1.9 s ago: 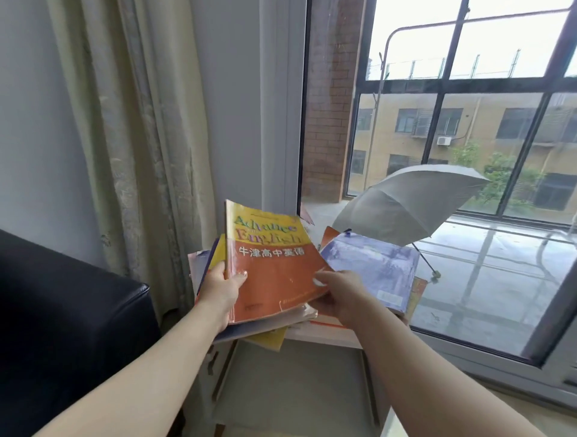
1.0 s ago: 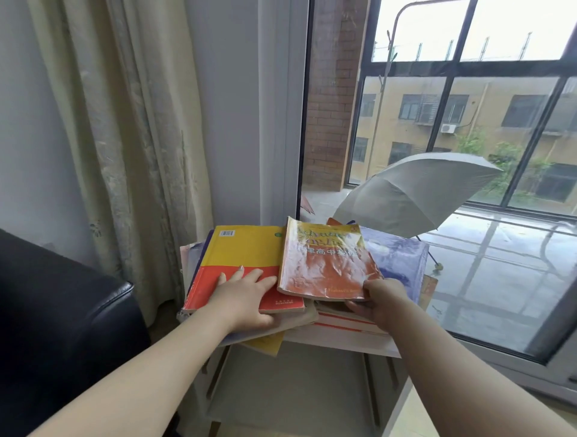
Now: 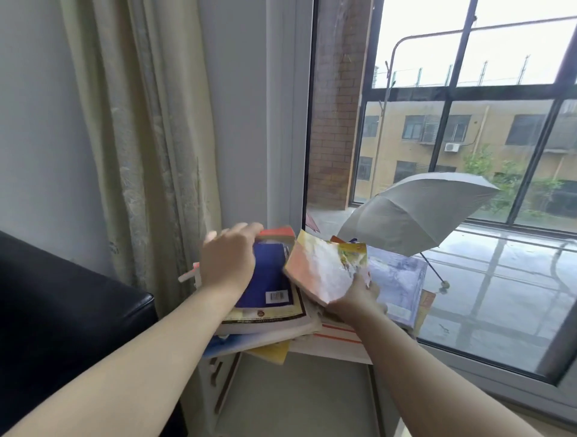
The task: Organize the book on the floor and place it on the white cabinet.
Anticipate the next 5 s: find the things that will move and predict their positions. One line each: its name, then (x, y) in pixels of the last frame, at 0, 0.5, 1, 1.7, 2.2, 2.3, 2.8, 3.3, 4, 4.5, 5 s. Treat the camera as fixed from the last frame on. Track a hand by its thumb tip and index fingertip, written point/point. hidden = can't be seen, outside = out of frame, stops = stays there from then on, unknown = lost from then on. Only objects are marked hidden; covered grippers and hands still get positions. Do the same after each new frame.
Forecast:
orange and yellow English textbook: (323, 268) (303, 293) (303, 293) hidden hidden hidden hidden hidden hidden hidden hidden
red and yellow English textbook 11: (273, 233) (268, 231) (306, 226) (322, 272) (319, 259) (315, 242) (270, 229) (274, 244) (311, 384) (287, 342) (276, 362)
left hand: (246, 233)/(260, 228) (264, 158)/(278, 156) (277, 212)/(234, 183) (286, 276)/(274, 273) (279, 253)/(281, 256) (269, 246)/(271, 245) (241, 229)/(233, 220) (239, 239)/(231, 227) (282, 373)/(276, 349) (261, 324)/(256, 314) (249, 347)/(249, 337)
right hand: (324, 299)/(357, 274) (305, 226)/(335, 200) (342, 236)/(337, 238) (352, 285)/(346, 270) (339, 272)/(345, 267) (331, 258)/(332, 256) (288, 235)/(291, 226) (295, 257)/(298, 239) (333, 390)/(333, 367) (304, 348)/(305, 334) (298, 361)/(298, 349)

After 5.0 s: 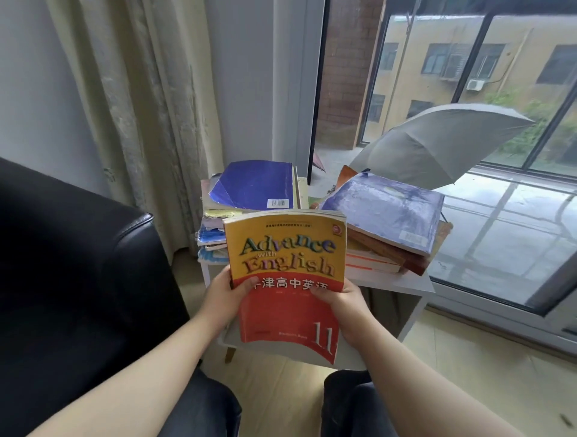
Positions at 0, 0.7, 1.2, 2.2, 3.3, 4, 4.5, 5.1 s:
red and yellow English textbook 11: (287, 284) (291, 277) (283, 314) (247, 306) (243, 304) stops
small dark purple textbook: (254, 185) (254, 185) (254, 185) (254, 185) (254, 185) (254, 185) (254, 185) (277, 116)
left hand: (259, 270)/(258, 262) (264, 271)/(264, 261) (251, 315)/(251, 304) (232, 286)/(232, 292) (225, 297)/(219, 297) (256, 225)/(257, 224) (273, 202)/(265, 192) (283, 192)/(279, 191)
right hand: (309, 285)/(309, 273) (312, 281)/(314, 272) (306, 317)/(307, 315) (276, 300)/(283, 292) (273, 305)/(273, 309) (299, 228)/(292, 231) (313, 213)/(320, 194) (326, 218)/(327, 194)

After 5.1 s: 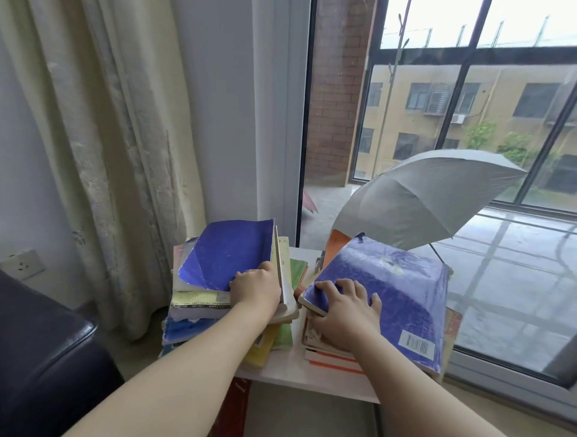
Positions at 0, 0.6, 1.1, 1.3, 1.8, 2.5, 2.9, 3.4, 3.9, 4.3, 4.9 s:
small dark purple textbook: (232, 252) (252, 225) (251, 274) (241, 275) (253, 281) (232, 202) (271, 276) (280, 279) (262, 310) (271, 378) (283, 413)
large blue math textbook: (388, 293) (388, 293) (388, 293) (388, 293) (359, 279) (284, 267) (276, 227) (269, 226) (253, 244) (280, 254) (276, 314)
left hand: (263, 275)/(260, 270) (225, 243)/(234, 239) (198, 282)/(200, 284) (193, 290)/(194, 291) (220, 289)/(221, 296) (190, 239)/(198, 239) (226, 281)/(214, 289) (248, 296)/(239, 296) (218, 317)/(217, 333) (226, 411)/(229, 386) (241, 426)/(241, 404)
right hand: (313, 307)/(315, 275) (322, 306)/(321, 273) (319, 309)/(319, 272) (318, 305)/(320, 277) (316, 272)/(309, 270) (306, 300)/(298, 308) (319, 280)/(322, 286) (319, 291)/(336, 283) (317, 328)/(324, 321) (315, 373)/(323, 346) (322, 427)/(329, 404)

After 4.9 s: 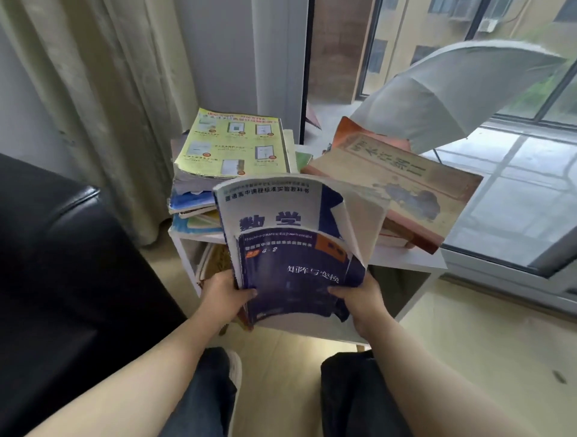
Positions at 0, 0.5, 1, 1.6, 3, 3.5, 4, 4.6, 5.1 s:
small dark purple textbook: (293, 275) (295, 294) (296, 301) (273, 307) (251, 283) (250, 282) (254, 290) (300, 294) (300, 294)
large blue math textbook: (284, 209) (296, 266) (297, 267) (244, 265) (220, 272) (218, 271) (219, 268) (245, 281) (245, 281)
left hand: (255, 290)/(255, 275) (266, 280)/(252, 272) (270, 291)/(261, 277) (249, 289)/(248, 279) (232, 282)/(225, 287) (229, 283)/(226, 291) (226, 283)/(230, 288) (245, 196)/(251, 184) (284, 192)/(274, 170)
right hand: (326, 289)/(333, 272) (327, 285)/(332, 280) (317, 278)/(329, 276) (302, 278)/(319, 261) (246, 323)/(241, 298) (241, 311)/(237, 310) (264, 298)/(261, 291) (310, 207)/(299, 196) (324, 201)/(330, 176)

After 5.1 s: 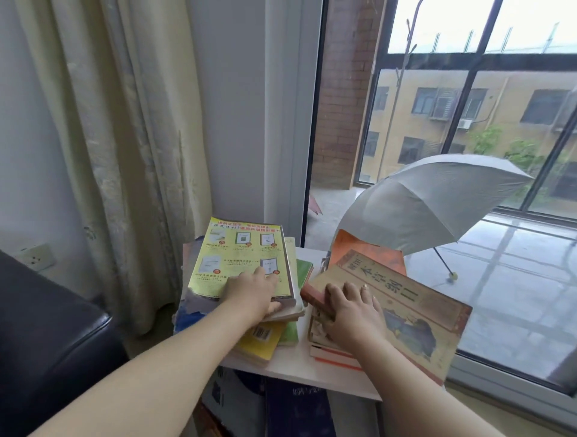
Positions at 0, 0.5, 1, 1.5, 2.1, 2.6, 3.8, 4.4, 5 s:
thick magazine with yellow-green back: (242, 259) (240, 254) (231, 251) (236, 207) (251, 264) (249, 270) (261, 267) (255, 319) (248, 321)
thick tan book with robed figure: (397, 311) (397, 311) (397, 311) (397, 311) (397, 311) (397, 311) (308, 222) (253, 260) (251, 266)
left hand: (282, 297)/(273, 271) (278, 276)/(278, 261) (270, 267)/(277, 260) (214, 201)/(201, 192) (223, 286)/(204, 279) (229, 289)/(233, 270) (298, 306)/(299, 280) (247, 263)/(239, 255) (239, 261)/(229, 272)
right hand: (321, 309)/(327, 280) (320, 305)/(325, 274) (324, 308)/(327, 272) (340, 320)/(337, 282) (346, 317)/(346, 289) (265, 295)/(259, 274) (309, 178)/(312, 187) (289, 255)/(298, 252) (269, 278)/(287, 279)

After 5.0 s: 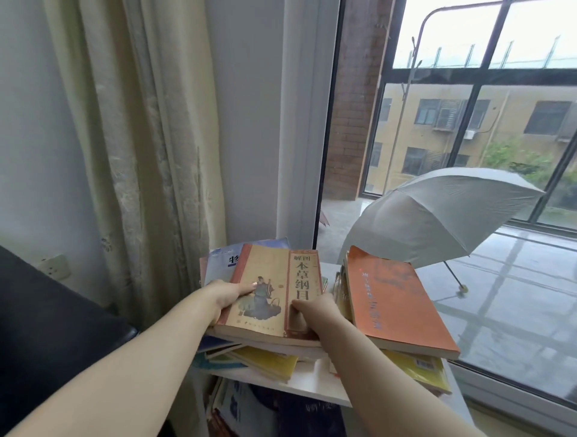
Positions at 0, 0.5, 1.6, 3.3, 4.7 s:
small dark purple textbook: (311, 417) (311, 417) (311, 417) (311, 417) outside
thick magazine with yellow-green back: (266, 346) (306, 161) (277, 201) (266, 424) outside
thick tan book with robed figure: (272, 291) (292, 250) (271, 325) outside outside
left hand: (258, 285)/(247, 295) (256, 266)/(242, 249) (252, 290)/(227, 249) (298, 435)/outside outside
right hand: (287, 301)/(304, 302) (315, 243)/(311, 249) (297, 280)/(307, 253) outside (345, 433)/(347, 436)

